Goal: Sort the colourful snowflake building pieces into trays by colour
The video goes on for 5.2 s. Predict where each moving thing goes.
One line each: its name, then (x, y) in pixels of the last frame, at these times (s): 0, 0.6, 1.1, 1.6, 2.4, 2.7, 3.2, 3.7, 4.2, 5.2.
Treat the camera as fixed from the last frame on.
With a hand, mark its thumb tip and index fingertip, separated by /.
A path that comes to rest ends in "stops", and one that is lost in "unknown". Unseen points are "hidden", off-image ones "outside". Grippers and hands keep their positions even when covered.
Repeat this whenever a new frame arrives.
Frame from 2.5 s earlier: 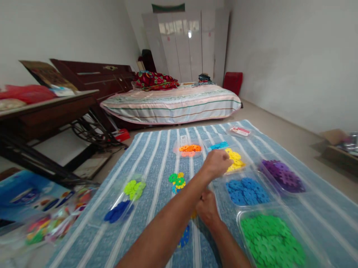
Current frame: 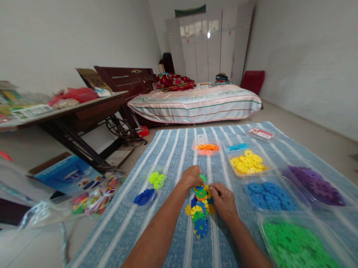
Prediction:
green snowflake piece: (202, 179) (217, 174) hidden hidden hidden hidden hidden hidden hidden hidden
left hand: (203, 185)/(201, 177) (219, 174)/(214, 175) (209, 178)/(210, 177) (200, 186)/(199, 182) (219, 154)/(219, 155) (196, 174)/(196, 171) (193, 178)/(192, 177) (213, 156)/(212, 157) (199, 188)/(197, 184) (216, 173)/(215, 171)

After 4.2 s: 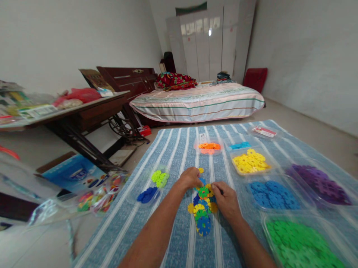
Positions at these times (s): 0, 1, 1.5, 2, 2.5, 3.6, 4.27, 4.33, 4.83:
yellow snowflake piece: hidden hidden (197, 185) (196, 183) (232, 154) hidden hidden hidden hidden
left hand: (201, 187)/(199, 183) (218, 171)/(218, 169) (194, 188)/(196, 187) (194, 188)/(195, 185) (217, 156)/(217, 155) (223, 154)/(223, 150) (203, 197)/(201, 191) (203, 198)/(201, 191) (199, 190)/(196, 188)

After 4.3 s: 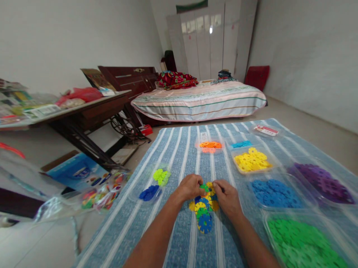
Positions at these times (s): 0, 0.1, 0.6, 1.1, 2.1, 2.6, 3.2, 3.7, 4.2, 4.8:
orange snowflake piece: hidden hidden (206, 193) (205, 185) (204, 168) hidden hidden hidden hidden hidden
dark blue snowflake piece: (198, 198) (198, 198) (198, 198) (198, 198) (198, 198) (198, 198) (197, 198) (196, 198) (192, 192) (157, 180)
left hand: (204, 196)/(203, 189) (204, 196)/(202, 189) (201, 188)/(197, 186) (230, 189)/(230, 188) (204, 165)/(201, 165) (200, 178)/(200, 179) (195, 203)/(198, 202) (196, 197)/(195, 197) (192, 193)/(192, 192) (157, 184)/(156, 183)

